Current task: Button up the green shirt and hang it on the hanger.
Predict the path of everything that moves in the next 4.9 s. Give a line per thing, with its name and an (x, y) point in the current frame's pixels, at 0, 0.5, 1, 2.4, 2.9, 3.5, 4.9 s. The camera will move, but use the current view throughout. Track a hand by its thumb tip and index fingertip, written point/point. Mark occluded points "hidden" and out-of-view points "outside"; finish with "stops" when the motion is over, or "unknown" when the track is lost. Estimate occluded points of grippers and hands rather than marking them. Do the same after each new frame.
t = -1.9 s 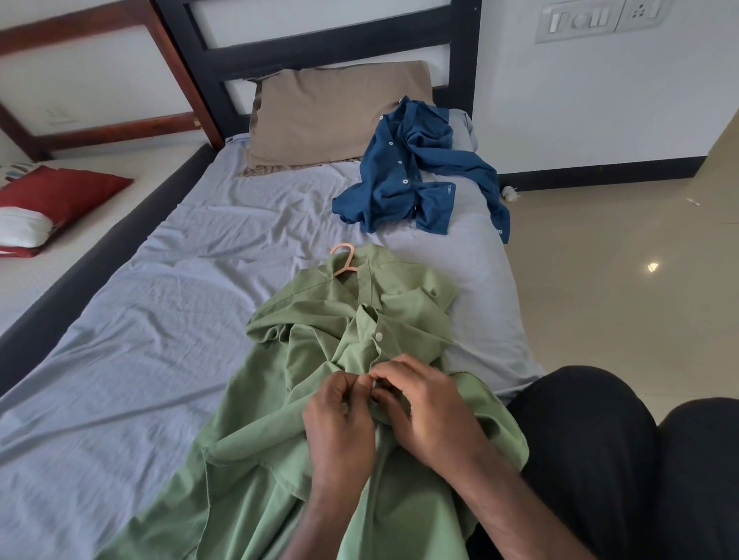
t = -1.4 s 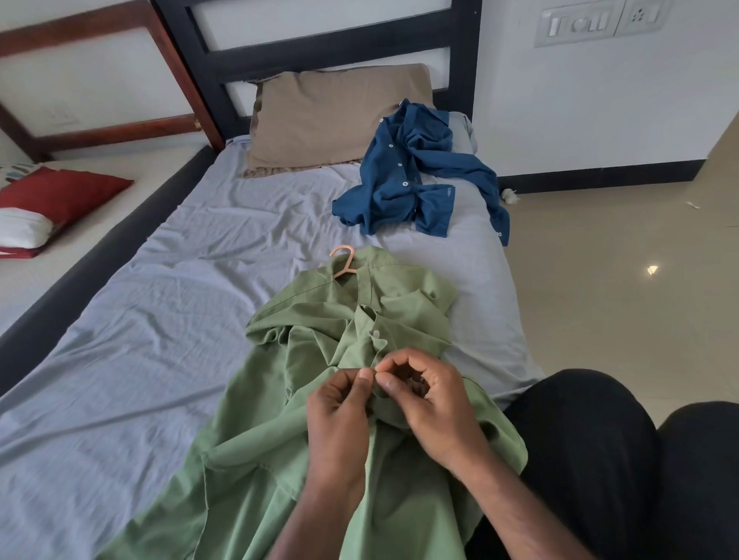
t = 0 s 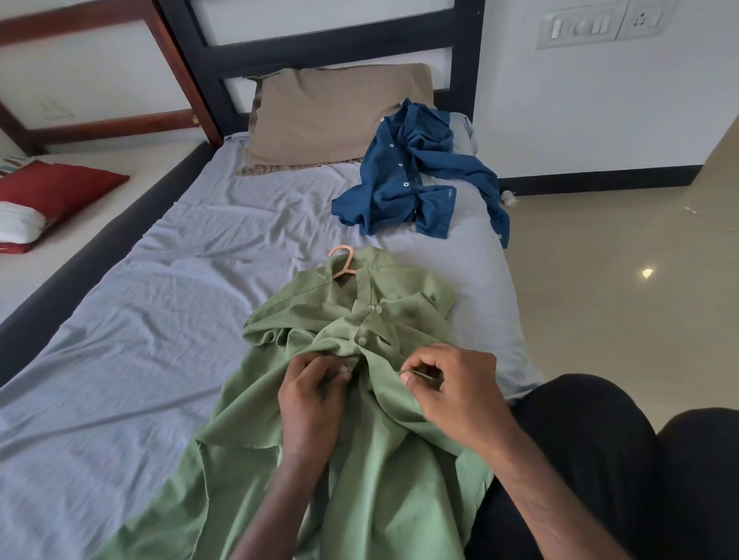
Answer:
left hand: (342, 376)/(345, 367) (378, 385)/(376, 368) (387, 382)/(387, 369) (377, 383)/(376, 377) (373, 379)/(385, 382) (350, 367)/(365, 385) (339, 329)/(341, 365)
right hand: (400, 374)/(402, 374) (391, 378)/(386, 382) (387, 371)/(386, 384) (387, 383)/(378, 370) (377, 386)/(376, 378) (364, 407)/(369, 376) (405, 357)/(403, 360)

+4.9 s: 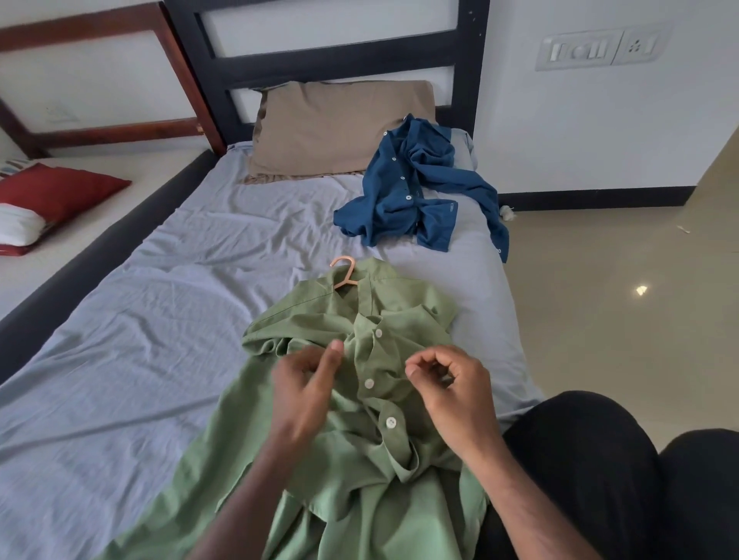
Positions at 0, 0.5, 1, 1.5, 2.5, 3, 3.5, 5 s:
green shirt: (352, 416) (346, 376) (344, 359) (323, 277) (304, 210) (302, 203) (312, 214) (278, 129)
peach plastic hanger: (346, 281) (348, 276) (337, 244) (288, 109) outside (254, 2) outside outside
left hand: (342, 341)/(343, 377) (343, 279)/(345, 278) (333, 248)/(330, 251) (286, 124)/(276, 124) outside (257, 39)/(248, 4) (293, 6)/(284, 23) outside
right hand: (407, 371)/(406, 373) (383, 332)/(378, 325) (395, 325)/(389, 312) (399, 165)/(402, 147) (406, 12)/outside outside outside outside

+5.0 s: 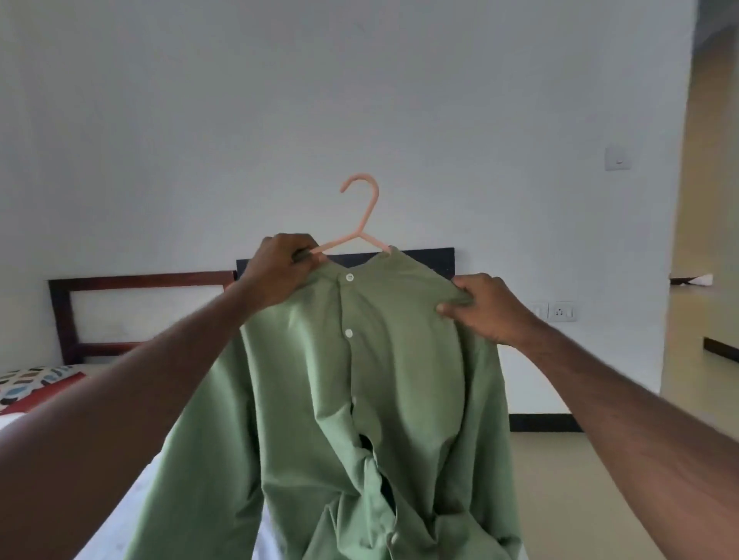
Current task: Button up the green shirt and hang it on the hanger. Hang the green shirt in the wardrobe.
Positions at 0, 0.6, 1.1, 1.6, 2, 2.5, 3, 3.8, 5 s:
green shirt: (358, 416) (347, 374) (363, 306) (359, 286) (376, 332) (528, 305) (575, 195) outside hidden
peach plastic hanger: (360, 233) (358, 139) (352, 55) outside (403, 68) (555, 113) (562, 45) outside hidden
left hand: (321, 256)/(315, 265) (319, 159)/(315, 163) (309, 78)/(306, 89) (291, 29)/(287, 33) (359, 93)/(354, 97) (509, 169)/(493, 158) (456, 145)/(460, 140) outside unknown
right hand: (434, 307)/(449, 307) (352, 401)/(390, 388) (357, 337)/(384, 342) (379, 409)/(388, 396) (442, 260)/(448, 244) (673, 153)/(687, 174) (661, 63)/(669, 75) outside unknown

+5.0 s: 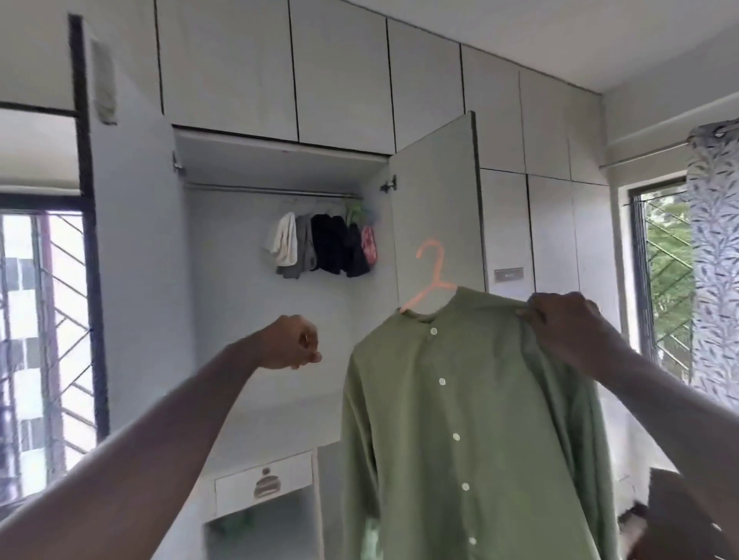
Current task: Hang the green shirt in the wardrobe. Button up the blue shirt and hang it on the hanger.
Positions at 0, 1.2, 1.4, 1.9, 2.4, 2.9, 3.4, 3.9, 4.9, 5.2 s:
green shirt: (468, 439) (269, 289) (267, 281) (271, 268) (271, 273) (262, 296) (269, 299) (269, 299) hidden hidden
peach plastic hanger: (435, 283) (262, 216) (261, 212) (262, 207) (261, 216) (259, 222) (259, 222) hidden hidden hidden
left hand: (319, 358)/(306, 359) (232, 254)/(223, 257) (241, 245)/(231, 249) (243, 237)/(234, 241) (246, 246)/(238, 250) (252, 263)/(244, 266) (291, 310)/(284, 314) (370, 379)/(362, 383) unknown
right hand: (524, 309)/(535, 328) (296, 216)/(298, 214) (294, 211)/(293, 207) (287, 201)/(284, 198) (286, 215)/(283, 212) (281, 249)/(283, 243) (306, 320)/(315, 314) (412, 394)/(416, 396) unknown

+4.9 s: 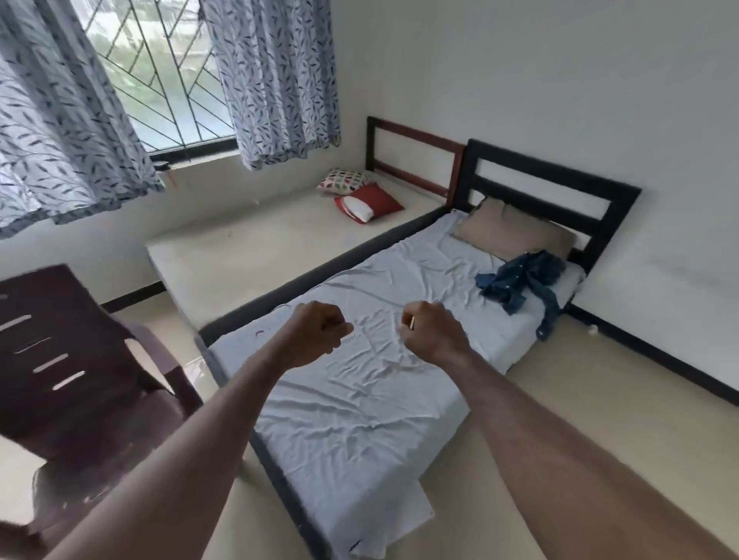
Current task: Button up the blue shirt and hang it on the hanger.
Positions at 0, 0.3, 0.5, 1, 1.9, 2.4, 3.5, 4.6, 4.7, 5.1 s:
blue shirt: (522, 283) (522, 283) (522, 283) (522, 283) (522, 283) (522, 283) (490, 282) (482, 239) (485, 241) (480, 236)
left hand: (347, 327)/(335, 341) (393, 281)/(384, 289) (430, 268)/(423, 274) (501, 238)/(499, 242) (526, 235)/(525, 239) (515, 253)/(515, 257) (494, 240)/(491, 244) (482, 194)/(468, 205) (471, 208)/(466, 209) (486, 185)/(481, 187)
right hand: (401, 328)/(403, 331) (442, 284)/(442, 287) (473, 271)/(472, 275) (542, 234)/(548, 238) (552, 242)/(555, 245) (529, 269)/(530, 271) (512, 257)/(507, 264) (464, 215)/(455, 201) (467, 219)/(458, 202) (471, 220)/(462, 215)

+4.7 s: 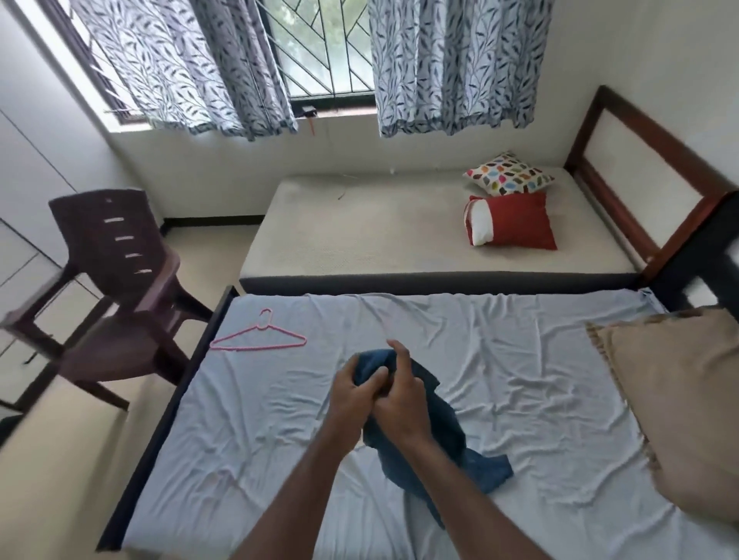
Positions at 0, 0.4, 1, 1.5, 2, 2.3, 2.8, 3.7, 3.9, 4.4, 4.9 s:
blue shirt: (433, 427) (374, 428) (285, 491) outside outside (255, 460) (240, 424) (268, 447) (277, 447) (302, 436) (302, 436)
pink plastic hanger: (261, 336) (261, 336) (261, 336) (261, 336) (261, 336) (261, 336) (261, 336) (261, 336) (261, 336) (256, 333) (284, 343)
left hand: (385, 368)/(384, 360) (354, 363)/(354, 357) (27, 411)/(34, 388) outside outside (121, 424)/(125, 431) (153, 394)/(156, 396) (238, 427)/(232, 426) (248, 425)/(234, 423) (273, 411)/(270, 411) (279, 399)/(276, 401)
right hand: (373, 379)/(383, 338) (376, 385)/(378, 365) (323, 268)/(321, 250) (283, 258)/(319, 279) (202, 219)/(223, 237) (242, 308)/(261, 313) (231, 322)/(241, 332) (263, 395)/(272, 396) (264, 395)/(270, 394) (305, 349)/(297, 344) (318, 342)/(316, 341)

